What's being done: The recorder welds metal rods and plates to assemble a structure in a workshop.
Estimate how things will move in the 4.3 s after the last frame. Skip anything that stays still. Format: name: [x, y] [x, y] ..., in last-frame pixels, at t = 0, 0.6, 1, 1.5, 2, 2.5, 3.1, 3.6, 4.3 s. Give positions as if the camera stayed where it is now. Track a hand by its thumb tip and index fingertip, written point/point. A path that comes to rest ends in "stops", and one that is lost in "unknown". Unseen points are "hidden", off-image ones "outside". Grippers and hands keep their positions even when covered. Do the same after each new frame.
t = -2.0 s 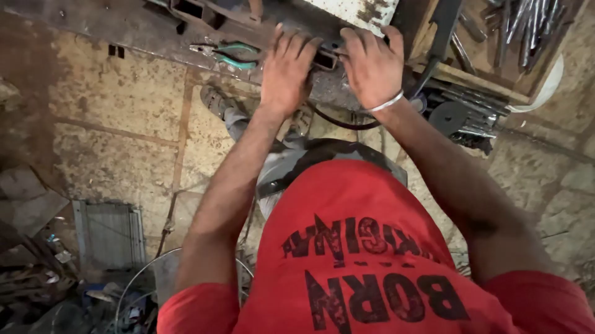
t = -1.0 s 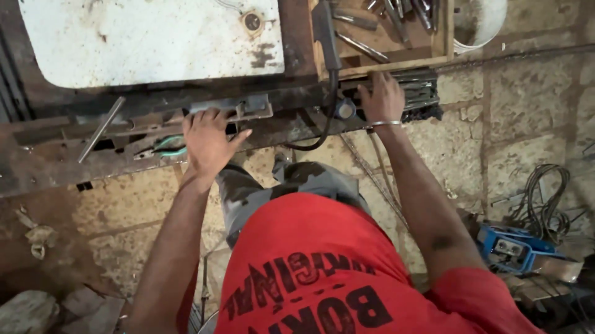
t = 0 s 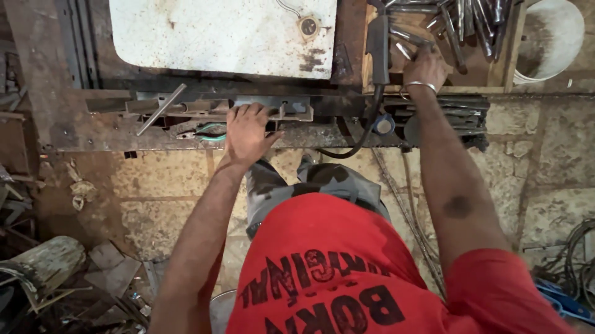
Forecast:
short steel rod: [407, 53] [420, 59] [367, 80] [285, 122] [296, 125] [302, 122] hidden hidden [286, 136]
left hand: [281, 135]/[268, 108] [281, 134]/[265, 107] [284, 135]/[262, 92] [301, 142]/[284, 116] [307, 127]/[295, 102] [312, 124]/[296, 104] [311, 118]/[298, 106] [311, 122]/[295, 106] [312, 120]/[294, 99]
right hand: [413, 62]/[420, 55] [427, 55]/[440, 47] [375, 79]/[385, 78] [299, 123]/[298, 112] [303, 126]/[301, 114] [310, 129]/[307, 104] [321, 138]/[320, 124] [334, 142]/[338, 131] [305, 134]/[298, 119]

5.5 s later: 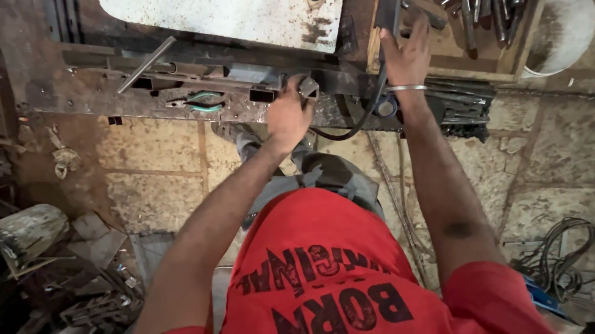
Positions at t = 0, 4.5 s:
left hand: [312, 98]/[301, 75] outside
right hand: [383, 34]/[425, 13] outside

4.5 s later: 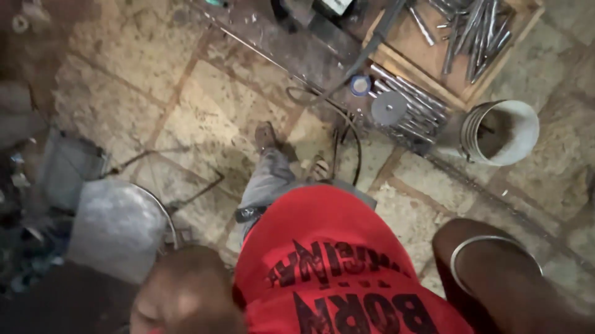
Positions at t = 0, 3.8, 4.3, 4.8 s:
black welding torch with cable: [389, 19] [328, 85] [328, 86] [339, 117]
right hand: [586, 175]/[594, 149] [322, 90]/[315, 106] [321, 92]/[314, 107] [331, 127]/[324, 129]

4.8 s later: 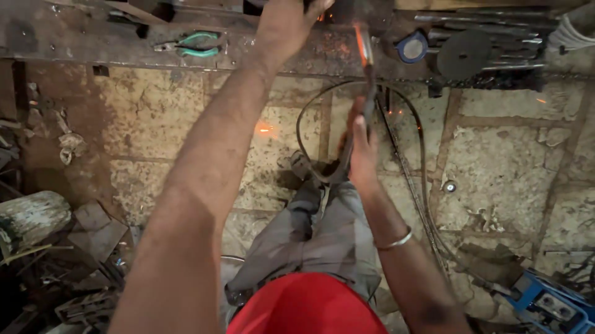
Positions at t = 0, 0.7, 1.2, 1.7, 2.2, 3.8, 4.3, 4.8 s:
black welding torch with cable: [364, 109] [370, 119] hidden hidden outside outside outside outside
left hand: [330, 3]/outside [319, 20]/outside [327, 115]/[334, 117] [314, 79]/[296, 69] [328, 50]/[307, 25] [331, 61]/[296, 23] [312, 44]/[302, 27] [315, 32]/[298, 14]
right hand: [359, 119]/[351, 123] [372, 131]/[364, 135] unknown

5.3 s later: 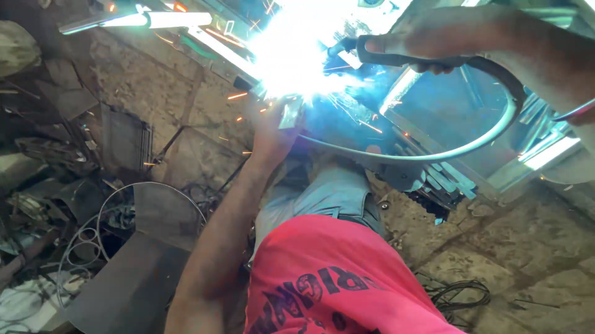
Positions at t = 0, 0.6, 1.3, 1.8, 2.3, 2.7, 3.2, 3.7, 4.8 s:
black welding torch with cable: [404, 53] [402, 70] [401, 88] [404, 94] [401, 98] [399, 104] [393, 121] [376, 134] [366, 158]
left hand: [303, 113]/[298, 97] [306, 113]/[296, 95] [302, 110]/[298, 94] [305, 109]/[300, 90] [306, 104]/[300, 88] [308, 108]/[301, 86] [304, 110]/[302, 88] [297, 106]/[296, 93] [298, 78]/[301, 55]
right hand: [369, 46]/[407, 67] [378, 63]/[401, 83] [377, 79]/[409, 108] [383, 85]/[400, 108] [383, 89]/[404, 111] [382, 96]/[394, 111] [378, 107]/[379, 124] [369, 123]/[374, 144] [360, 146]/[357, 157]

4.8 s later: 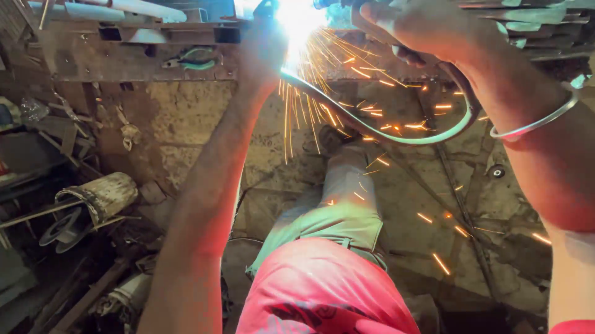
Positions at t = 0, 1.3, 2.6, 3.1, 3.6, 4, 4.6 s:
black welding torch with cable: [386, 26] [382, 47] [382, 49] [375, 53] [373, 57] [373, 59] [369, 66]
left hand: [284, 31]/[276, 6] [277, 24]/[272, 17] [283, 17]/[266, 4] [288, 14]/[263, 0] [284, 12]/outside [285, 18]/outside [291, 10]/outside
right hand: [367, 10]/[377, 39] [363, 34]/[374, 58] [366, 39]/[386, 73] [360, 43]/[375, 72] [362, 47]/[375, 80] [363, 49]/[371, 80] [360, 52]/[373, 80]

